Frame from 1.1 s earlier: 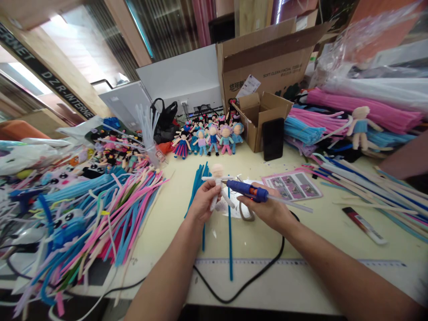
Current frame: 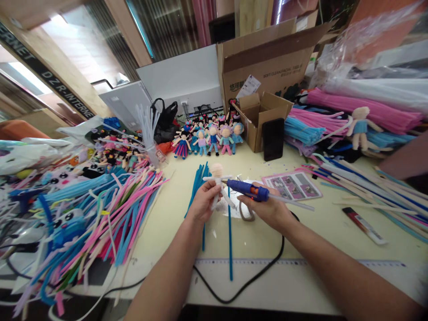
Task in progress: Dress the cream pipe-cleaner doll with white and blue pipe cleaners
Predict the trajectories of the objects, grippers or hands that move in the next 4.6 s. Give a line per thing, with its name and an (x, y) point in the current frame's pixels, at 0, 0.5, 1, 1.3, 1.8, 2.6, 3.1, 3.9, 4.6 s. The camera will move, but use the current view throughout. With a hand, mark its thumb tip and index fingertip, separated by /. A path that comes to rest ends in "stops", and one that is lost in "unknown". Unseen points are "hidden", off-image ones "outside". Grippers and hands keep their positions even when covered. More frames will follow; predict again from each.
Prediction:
blue hot glue gun: (251, 190) (252, 189) (252, 189) (252, 189) (252, 189) (253, 189) (253, 189) (294, 181) (304, 189)
right hand: (241, 196)/(249, 199) (241, 195)/(247, 198) (240, 195)/(247, 198) (241, 195)/(247, 197) (241, 196)/(246, 197) (241, 195)/(244, 194) (241, 194)/(246, 196) (284, 185)/(280, 182) (296, 200)/(298, 198)

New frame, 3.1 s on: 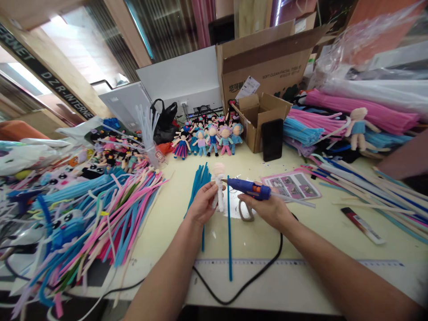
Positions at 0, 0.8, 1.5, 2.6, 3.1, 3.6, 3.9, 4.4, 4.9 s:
cream and white pipe-cleaner doll: (219, 182) (216, 179) (217, 180) outside (281, 305) (199, 188) (202, 174) (210, 178) (216, 179)
blue hot glue gun: (253, 189) (293, 181) (304, 190) (304, 195) stops
blue pipe cleaner: (229, 228) (229, 228) (229, 228) (229, 228) (229, 228) (232, 228) (233, 211) (251, 209) (255, 206)
left hand: (221, 184)/(222, 186) (218, 183)/(217, 181) (220, 185)/(217, 181) outside outside/(302, 303) (203, 196)/(198, 189) (205, 177)/(202, 177) (214, 178)/(210, 180) (217, 182)/(213, 180)
right hand: (241, 195)/(246, 196) (284, 185)/(280, 182) (296, 201)/(298, 198) unknown

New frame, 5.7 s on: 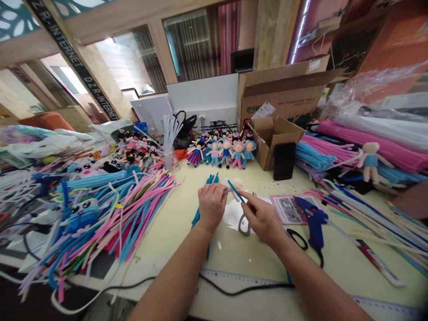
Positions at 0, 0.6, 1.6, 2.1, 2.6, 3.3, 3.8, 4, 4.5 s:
blue pipe cleaner: (257, 218) (257, 219) (248, 204) (249, 203) (251, 201) (254, 200) (256, 200) (257, 200) (249, 194)
left hand: (226, 192)/(226, 190) (224, 193)/(227, 183) (225, 193)/(229, 186) (226, 194)/(230, 186) (226, 194)/(230, 187) (227, 194)/(228, 188) (233, 193)/(230, 190) stops

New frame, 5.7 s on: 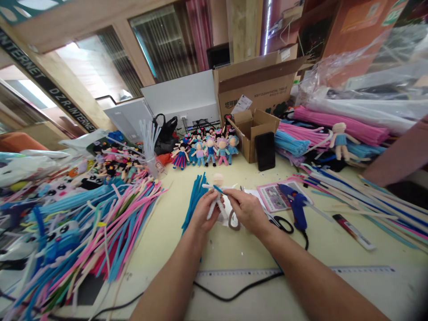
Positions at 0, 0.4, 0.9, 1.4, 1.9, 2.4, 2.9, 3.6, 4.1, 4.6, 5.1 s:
blue pipe cleaner: (223, 192) (223, 193) (253, 227) (252, 226) (252, 225) (253, 226) (253, 226) (253, 230) (250, 230) (254, 232) (254, 232)
left hand: (219, 192)/(218, 193) (219, 191)/(219, 192) (221, 193)/(221, 194) (223, 194)/(225, 196) (222, 195)/(222, 191) (223, 196)/(221, 194) (223, 194)/(213, 195) (221, 193)/(215, 192) (222, 192)/(220, 196) (227, 196)/(222, 191) (228, 196)/(222, 194)
right hand: (229, 198)/(221, 192) (229, 197)/(222, 194) (227, 194)/(229, 200) (228, 195)/(232, 197) (228, 195)/(234, 196) (227, 193)/(233, 197) (227, 192)/(230, 196) (225, 193)/(225, 195) (227, 193)/(226, 195) (228, 194)/(229, 199) (229, 193)/(229, 197)

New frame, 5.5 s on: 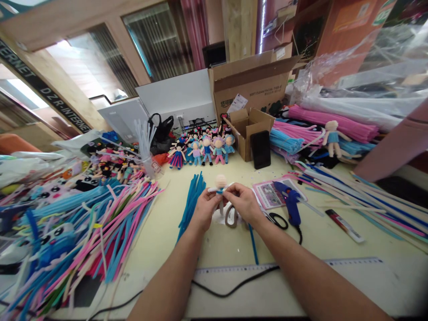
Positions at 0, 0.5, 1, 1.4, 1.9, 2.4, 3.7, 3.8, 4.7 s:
right hand: (224, 193)/(225, 196) (224, 193)/(224, 196) (224, 193)/(226, 194) (226, 191)/(229, 193) (226, 191)/(229, 193) (225, 191)/(228, 194) (225, 191)/(230, 193) (225, 191)/(231, 192) (228, 192)/(228, 178)

